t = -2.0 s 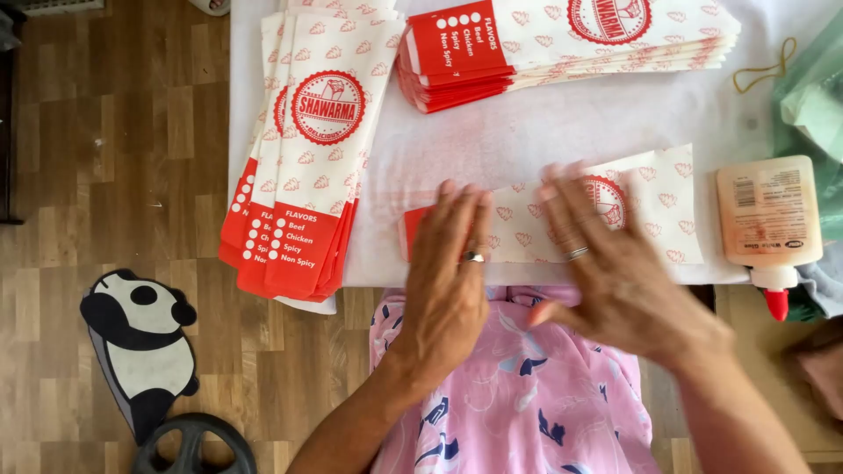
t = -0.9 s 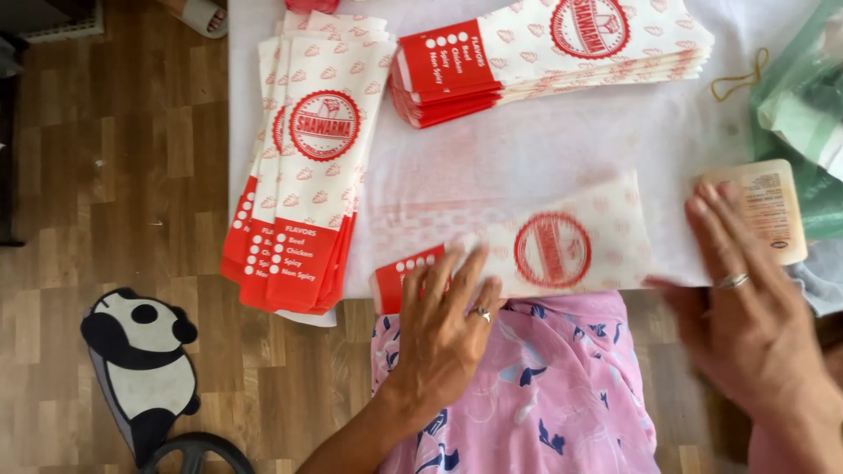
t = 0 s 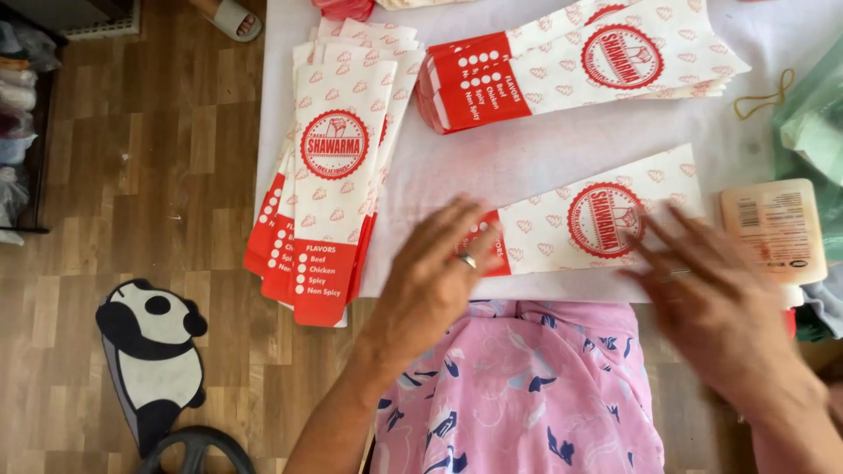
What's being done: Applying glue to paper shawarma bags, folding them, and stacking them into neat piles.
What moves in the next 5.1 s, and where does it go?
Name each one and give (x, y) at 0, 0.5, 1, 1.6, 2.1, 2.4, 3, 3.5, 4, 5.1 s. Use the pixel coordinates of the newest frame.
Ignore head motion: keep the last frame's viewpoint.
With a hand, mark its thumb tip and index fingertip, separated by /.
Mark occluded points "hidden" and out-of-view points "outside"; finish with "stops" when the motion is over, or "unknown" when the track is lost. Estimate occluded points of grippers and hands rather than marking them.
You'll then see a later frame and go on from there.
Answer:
white glue bottle with red nozzle: (773, 237) (784, 240) (764, 269) (831, 284) (638, 272) (521, 262) (775, 233) (801, 224) stops
red and white shawarma paper bag: (564, 230) (562, 221) (573, 216) (571, 220) (568, 224) (567, 225) (565, 225) (571, 229) (570, 223) (564, 225)
left hand: (494, 256)/(497, 224) (507, 266)/(513, 241) (506, 218)/(487, 229) (501, 215)/(485, 215) (496, 210)/(485, 214) (496, 206)/(493, 220) (530, 259)/(524, 236) (529, 265)/(518, 250) (524, 251)/(515, 231) (457, 263)/(447, 205)
right hand: (631, 280)/(626, 241) (763, 270)/(816, 223) (726, 299)/(793, 256) (842, 306)/outside (624, 295)/(671, 270) (502, 279)/(536, 259) (790, 233)/(839, 194) (662, 280)/(661, 277) (614, 246)/(639, 173) (609, 258)/(653, 170)

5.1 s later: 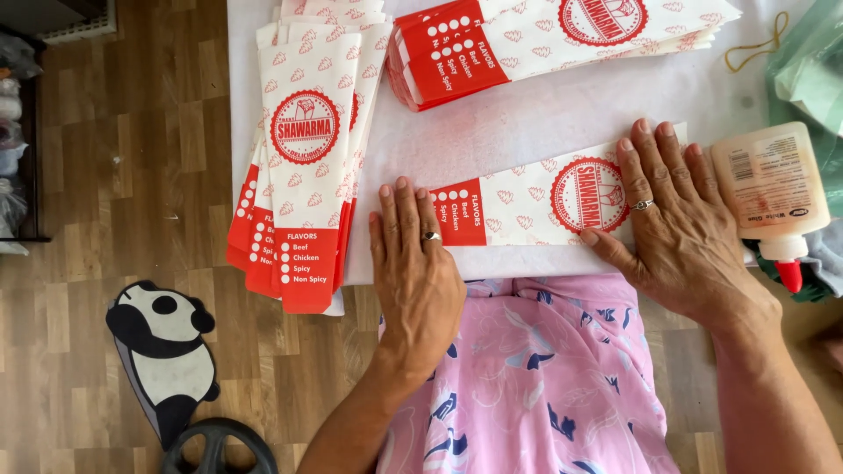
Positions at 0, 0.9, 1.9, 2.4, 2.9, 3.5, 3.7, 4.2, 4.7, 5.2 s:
white glue bottle with red nozzle: (771, 192) (771, 192) (771, 192) (771, 192) (805, 209) (803, 240) (738, 229) (817, 240) (597, 247) (633, 220)
red and white shawarma paper bag: (543, 203) (548, 208) (426, 211) (301, 182) stops
red and white shawarma paper bag: (553, 30) (553, 30) (590, 72) (544, 216) (541, 213) (541, 212) (544, 208) stops
left hand: (439, 249)/(423, 191) (437, 250)/(421, 195) (372, 252)/(370, 247) (305, 211)/(271, 161) (516, 256)/(509, 225) (506, 229)/(497, 231) (505, 205)/(491, 213) (501, 195)/(488, 202) (495, 191)/(481, 201) (500, 203)/(497, 205)
right hand: (590, 234)/(632, 139) (657, 235)/(645, 186) (627, 94)/(597, 61) (749, 210)/(793, 167) (817, 217)/(794, 208) (827, 273)/(832, 264) (715, 259)/(773, 247) (837, 260)/outside (596, 272)/(642, 257) (676, 237)/(699, 235)

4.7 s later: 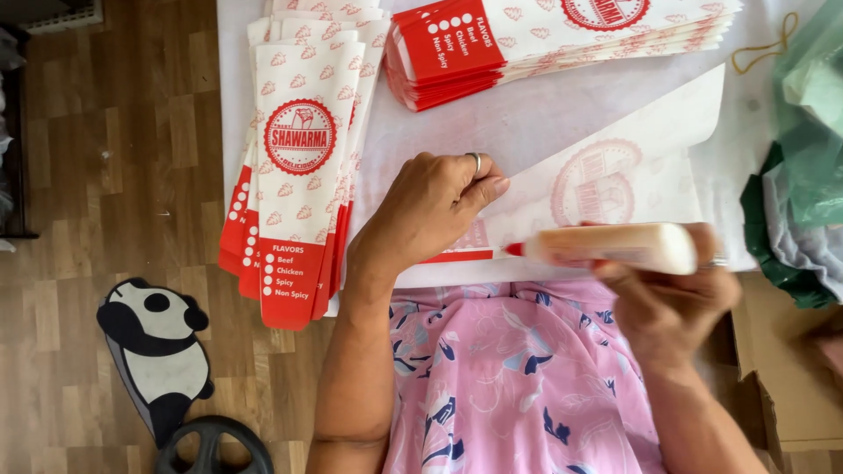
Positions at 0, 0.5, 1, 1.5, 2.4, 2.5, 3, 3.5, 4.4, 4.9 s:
white glue bottle with red nozzle: (607, 248) (641, 217) (802, 177) stops
red and white shawarma paper bag: (549, 201) (549, 204) (549, 206) (550, 200) (549, 203) (548, 206) (550, 210) (542, 215) (502, 249) (303, 199)
red and white shawarma paper bag: (553, 17) (553, 17) (553, 17) (553, 17) (553, 17) (553, 17) (553, 17) (553, 17) (553, 17) (572, 60)
left hand: (499, 187)/(484, 197) (504, 199)/(500, 201) (517, 248)/(523, 220) (513, 246)/(516, 220) (496, 241)/(490, 206) (472, 247)/(463, 206) (574, 241)/(572, 180) (452, 252)/(402, 201) (457, 284)/(458, 249) (287, 222)/(263, 198)
right hand: (602, 270)/(649, 254) (683, 233)/(706, 232) (740, 218)/(722, 219) (659, 233)/(658, 235) (595, 238)/(612, 140) (598, 237)/(617, 139) (596, 241)/(616, 143) (594, 242)/(621, 145) (649, 96)/(639, 32) (620, 69)/(589, 61)

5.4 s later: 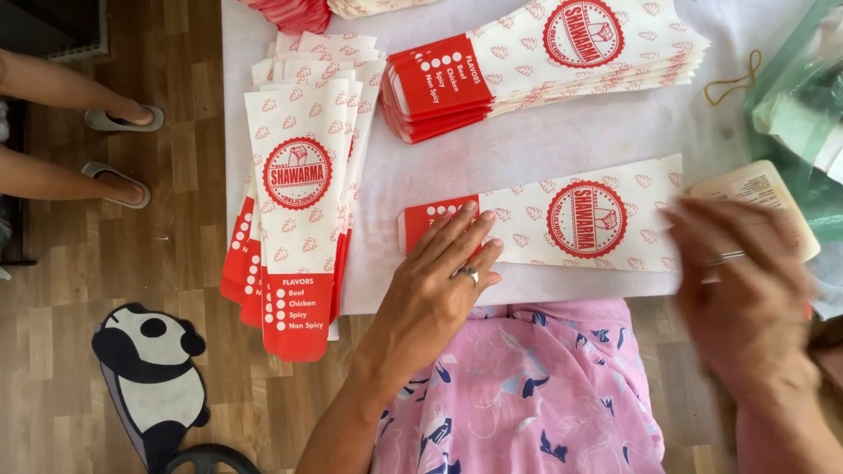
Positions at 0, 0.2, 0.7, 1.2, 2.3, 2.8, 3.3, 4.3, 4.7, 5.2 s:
white glue bottle with red nozzle: (760, 204) (761, 224) (807, 260) (739, 266) (463, 274) (801, 280) (787, 221) (740, 207) stops
left hand: (495, 278)/(499, 243) (495, 267)/(499, 234) (479, 248)/(492, 239) (470, 223)/(468, 214) (464, 215)/(462, 221) (468, 245)/(473, 238) (475, 267)/(487, 246) (473, 264)/(474, 248) (477, 262)/(475, 252) (472, 278)/(478, 220)
right hand: (686, 228)/(671, 209) (738, 257)/(787, 212) (825, 291)/(803, 243) (723, 284)/(794, 257) (470, 283)/(503, 245) (834, 300)/(841, 291) (789, 230)/(789, 216) (648, 269)/(646, 263) (630, 262)/(615, 229) (618, 271)/(637, 171)

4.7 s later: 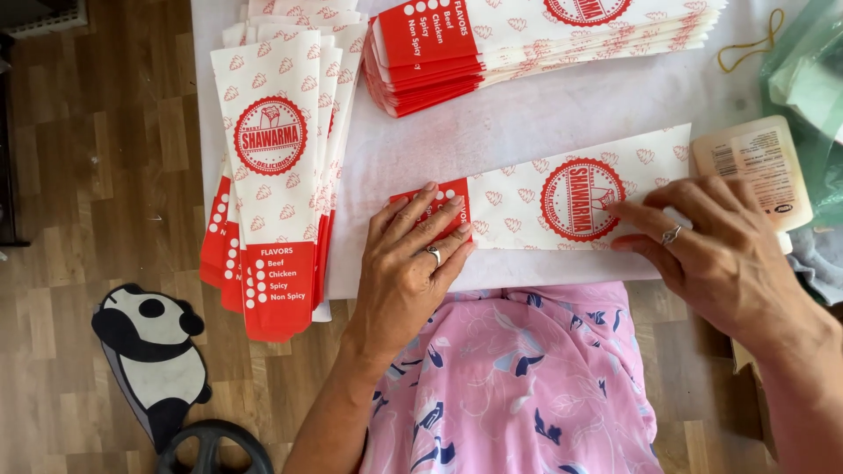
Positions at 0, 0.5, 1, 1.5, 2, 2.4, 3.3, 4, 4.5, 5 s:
white glue bottle with red nozzle: (755, 178) (755, 178) (755, 178) (755, 178) (755, 178) (755, 178) (755, 178) (754, 193) (780, 229) (776, 239)
red and white shawarma paper bag: (535, 205) (529, 208) (530, 209) (543, 206) (515, 219) (504, 266) (281, 201) (286, 192) stops
red and white shawarma paper bag: (529, 13) (529, 13) (529, 13) (529, 13) (529, 13) (529, 13) (537, 30) (537, 199) stops
left hand: (469, 243)/(467, 232) (465, 260)/(469, 199) (428, 230)/(414, 187) (539, 275)/(509, 192) (519, 300)/(487, 207) (466, 292)/(461, 267) (306, 219)/(268, 189) (502, 252)/(503, 226) (481, 219)/(483, 214) (489, 223)/(482, 223)
right hand: (629, 241)/(614, 207) (617, 251)/(638, 146) (616, 249)/(638, 149) (515, 311)/(514, 183) (553, 332)/(590, 201) (712, 190)/(707, 123) (586, 55)/(564, 47) (746, 218)/(828, 161) (773, 254)/(808, 227) (800, 265)/(808, 276)

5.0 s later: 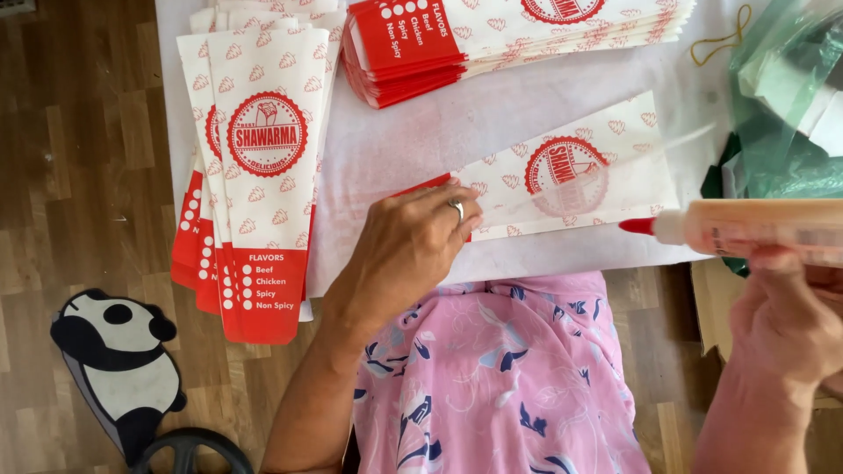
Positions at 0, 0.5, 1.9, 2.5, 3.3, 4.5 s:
white glue bottle with red nozzle: (751, 228) (753, 215) (523, 251) (758, 194) (740, 190) (740, 190)
red and white shawarma paper bag: (523, 188) (523, 190) (504, 207) (509, 207) stops
left hand: (475, 220)/(468, 220) (468, 198)/(458, 199) (457, 191)/(448, 193) (477, 241)/(471, 237) (441, 256)/(451, 238) (509, 206)/(511, 173)
right hand: (772, 252)/(780, 262) (758, 224)/(787, 227) (532, 259)/(572, 223) (787, 186)/(778, 154) (633, 221)/(625, 221) (562, 232)/(566, 139)

